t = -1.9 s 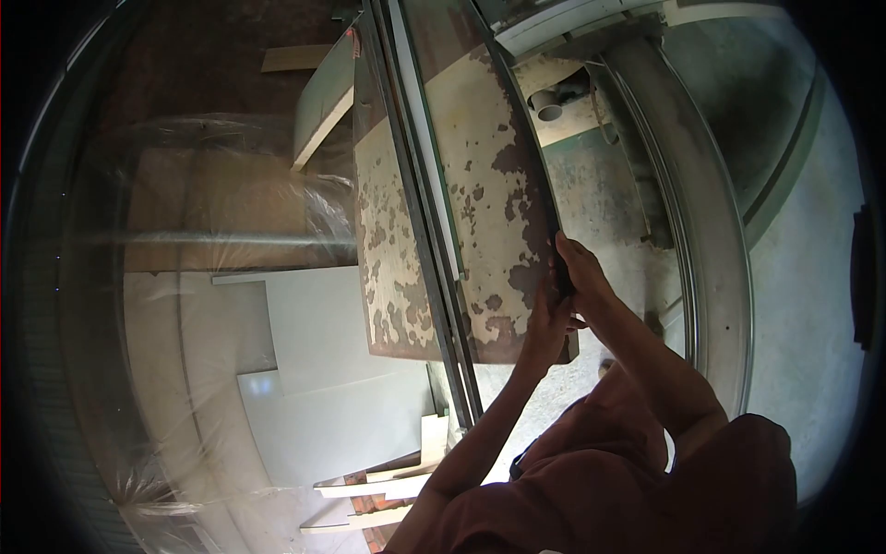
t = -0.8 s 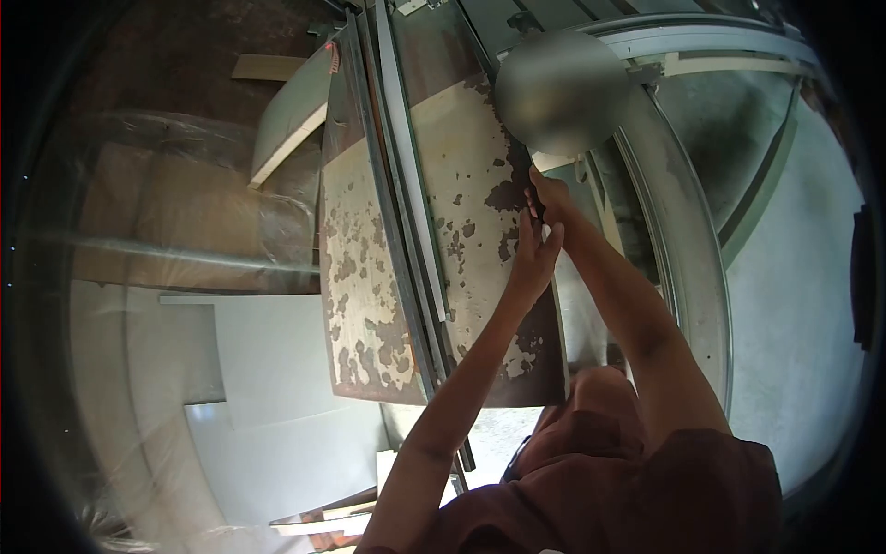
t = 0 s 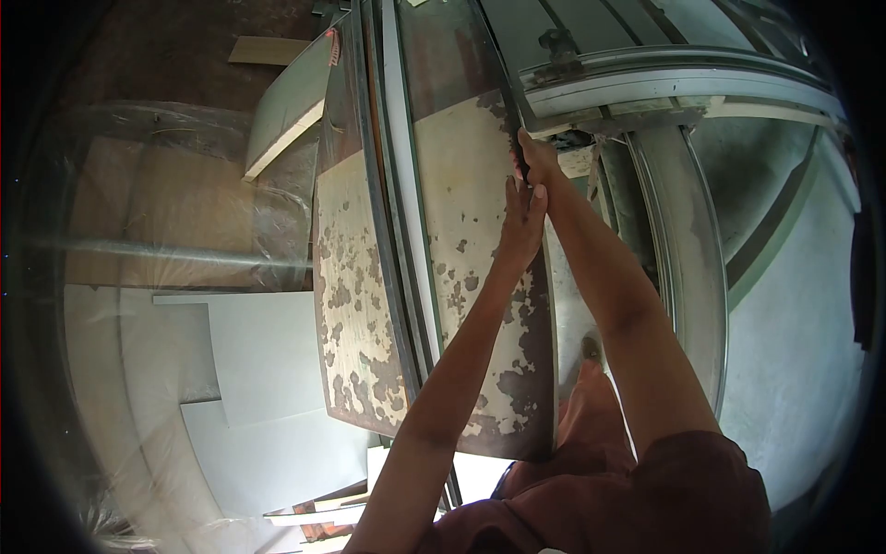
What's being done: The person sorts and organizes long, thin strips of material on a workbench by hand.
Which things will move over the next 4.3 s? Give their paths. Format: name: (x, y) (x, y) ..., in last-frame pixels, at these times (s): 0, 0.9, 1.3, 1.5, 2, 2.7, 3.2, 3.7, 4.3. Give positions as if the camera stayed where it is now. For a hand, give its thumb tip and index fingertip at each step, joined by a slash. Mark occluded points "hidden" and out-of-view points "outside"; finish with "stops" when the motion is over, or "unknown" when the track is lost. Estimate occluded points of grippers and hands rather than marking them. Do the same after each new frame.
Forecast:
long thin dark grey strip: (498, 66) (493, 53) (495, 62) (492, 49) (484, 28) (479, 27) (454, 3) (440, 138) (358, 279)
left hand: (541, 189)/(508, 180) (520, 138)/(500, 139) (512, 123)/(494, 119) (503, 119)/(491, 122) (474, 111)/(477, 119) (440, 174)/(469, 176) (386, 332)/(424, 315) (409, 339)/(443, 318) (411, 394)/(424, 397)
right hand: (518, 128)/(514, 146) (493, 102)/(493, 116) (483, 79)/(483, 94) (480, 71)/(480, 81) (481, 53)/(482, 63) (464, 15)/(472, 21) (455, 39)/(463, 49) (478, 309)/(486, 310) (400, 478)/(402, 472)

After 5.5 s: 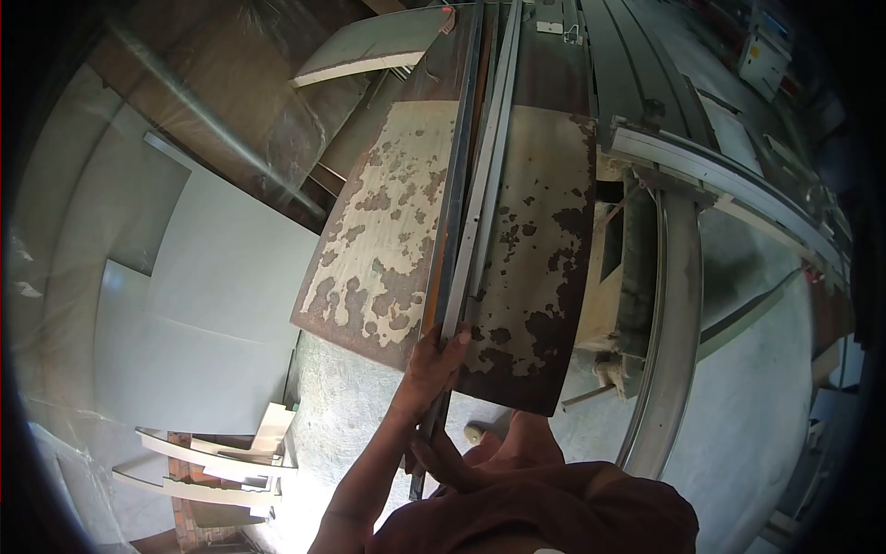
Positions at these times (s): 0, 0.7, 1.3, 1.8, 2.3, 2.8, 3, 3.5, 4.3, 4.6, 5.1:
long thin dark grey strip: (486, 173) (487, 175) (500, 197) stops
long thin dark grey strip: (455, 177) (455, 177) (455, 177) (466, 200) (435, 227) (406, 293) (418, 296) (419, 297) (412, 400) (434, 419) (455, 469)
left hand: (468, 333)/(465, 330) (461, 329)/(461, 342) (415, 402)/(387, 375) (406, 414)/(399, 399) (360, 432)/(352, 413) (338, 536)/(322, 514) outside/(336, 539) outside outside outside outside
right hand: (410, 439)/(404, 432) (414, 427)/(412, 420) (452, 415)/(459, 403) (435, 406)/(446, 399) (416, 386)/(419, 384) (379, 302)/(380, 312) (362, 333)/(364, 342) (353, 402)/(358, 402) (325, 542)/(336, 530) outside/(356, 544) outside

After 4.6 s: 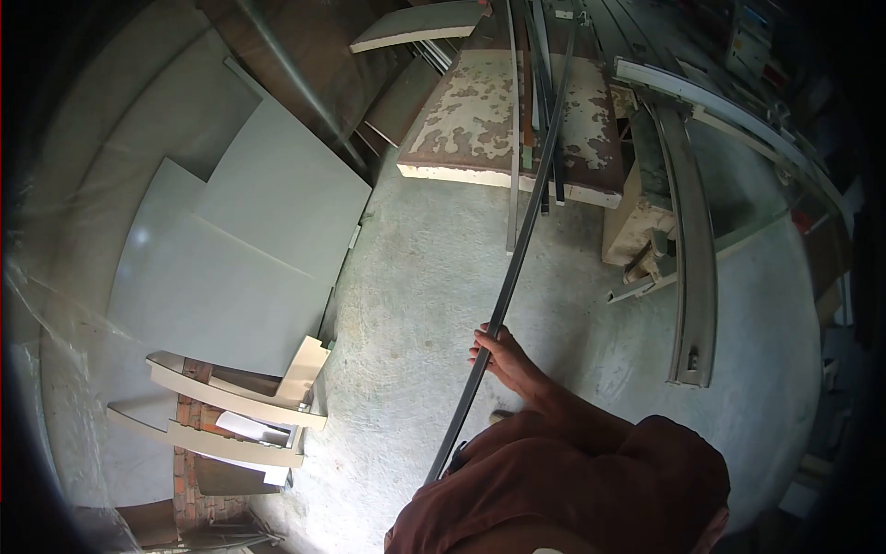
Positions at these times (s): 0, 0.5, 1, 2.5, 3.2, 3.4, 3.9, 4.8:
long thin dark grey strip: (523, 242) (577, 275) (588, 295) (590, 333) (596, 363) (592, 378) (574, 418) (624, 444)
left hand: (378, 531)/(372, 523) outside outside (510, 546)/(475, 538) (524, 544)/(492, 534) (517, 539)/(487, 529) (494, 535)/(485, 521) outside/(535, 543)
right hand: (478, 335)/(482, 330) (496, 453)/(487, 444) (523, 429)/(511, 427) (596, 338)/(580, 339) (608, 352)/(583, 364) (613, 365)/(587, 376) (566, 473)/(553, 471) (555, 548)/(549, 539)

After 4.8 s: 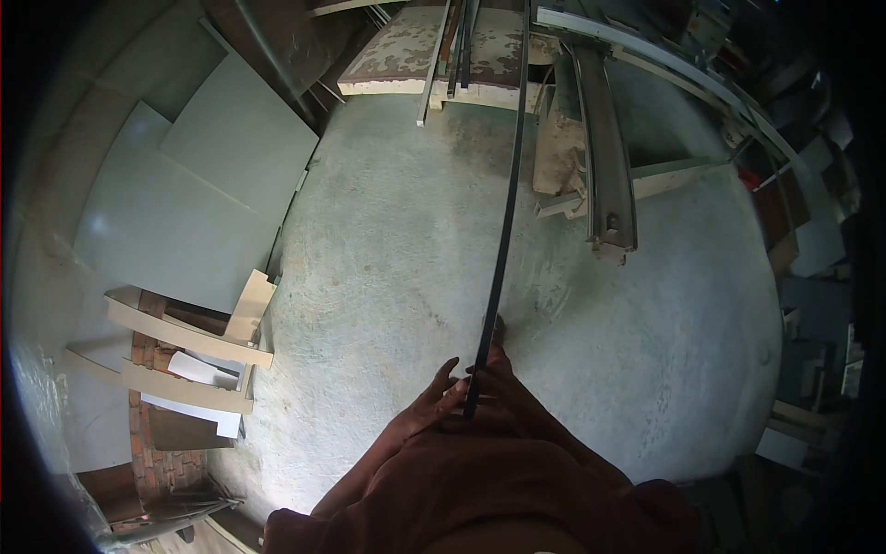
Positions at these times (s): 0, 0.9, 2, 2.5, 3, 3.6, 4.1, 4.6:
long thin dark grey strip: (511, 197) (520, 179) (518, 162) (522, 146) (523, 132) (525, 170) (531, 96) (538, 70)
left hand: (465, 383)/(454, 364) (473, 352)/(471, 330) (481, 302)/(486, 303) (489, 269)/(490, 261) (496, 230)/(500, 218) (454, 179)/(455, 184) (522, 151)/(518, 133) (542, 158)/(537, 139)
right hand: (479, 370)/(473, 368) (488, 366)/(481, 360) (483, 328)/(477, 329) (493, 287)/(486, 291) (501, 248)/(495, 249) (514, 214)/(508, 222) stops

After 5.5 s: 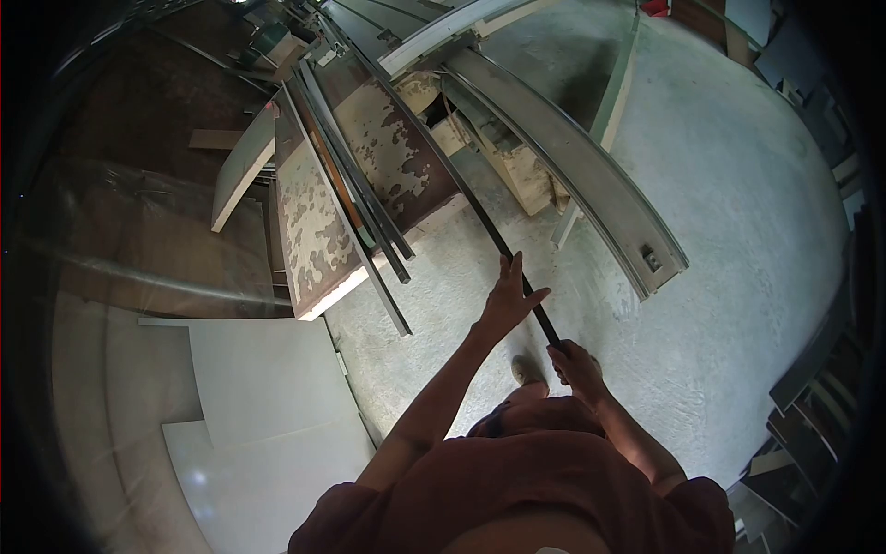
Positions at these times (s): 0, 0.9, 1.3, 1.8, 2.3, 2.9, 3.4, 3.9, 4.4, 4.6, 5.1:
long thin dark grey strip: (454, 173) (433, 163) (425, 160) (422, 156) (419, 160) (414, 153) (413, 142) stops
left hand: (548, 293)/(515, 252) (511, 251)/(479, 212) (501, 243)/(472, 204) (496, 237)/(468, 201) (495, 237)/(468, 202) (489, 226)/(462, 194) (485, 215)/(458, 185) (481, 209)/(453, 179) (478, 206)/(449, 175) (477, 205)/(449, 175) (472, 195)/(445, 166)
right hand: (552, 350)/(554, 358) (513, 303)/(512, 309) (505, 292)/(502, 294) (500, 284)/(498, 287) (499, 283)/(498, 289) (495, 270)/(493, 275) (490, 259)/(489, 264) (487, 252)/(485, 258) (486, 250)/(483, 256) (484, 249)/(480, 255) (480, 237)/(481, 243)

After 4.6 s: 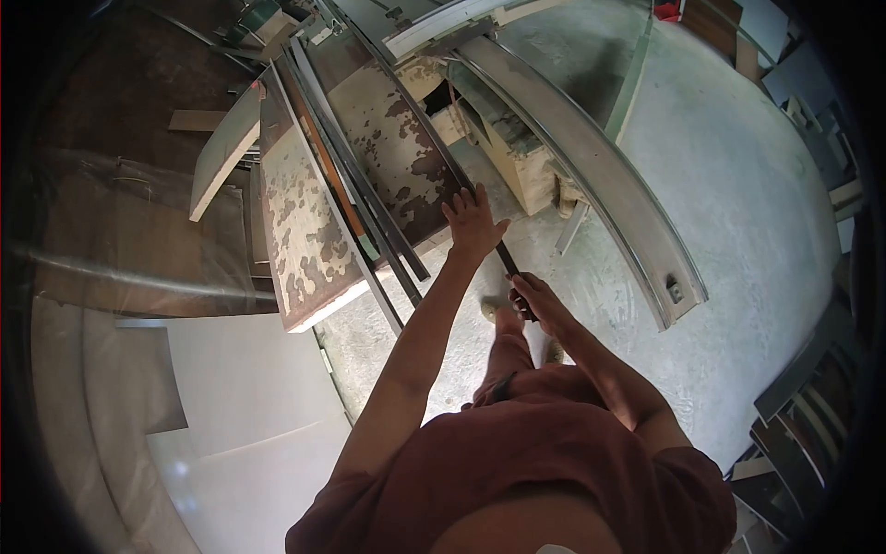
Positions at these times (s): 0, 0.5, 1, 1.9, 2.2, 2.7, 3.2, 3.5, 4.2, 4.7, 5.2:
long thin dark grey strip: (436, 141) (438, 136) (436, 132) (432, 121) (429, 120) (429, 117) stops
left hand: (505, 223)/(474, 185) (499, 211)/(469, 173) (497, 206)/(468, 170) (492, 197)/(464, 161) (489, 191)/(461, 156) (486, 185)/(459, 152) (483, 181)/(456, 148) unknown
right hand: (515, 278)/(507, 282) (511, 264)/(507, 267) (508, 256)/(503, 257) (502, 244)/(499, 245) (498, 236)/(495, 238) (495, 231)/(493, 232) (492, 225)/(490, 225) stops

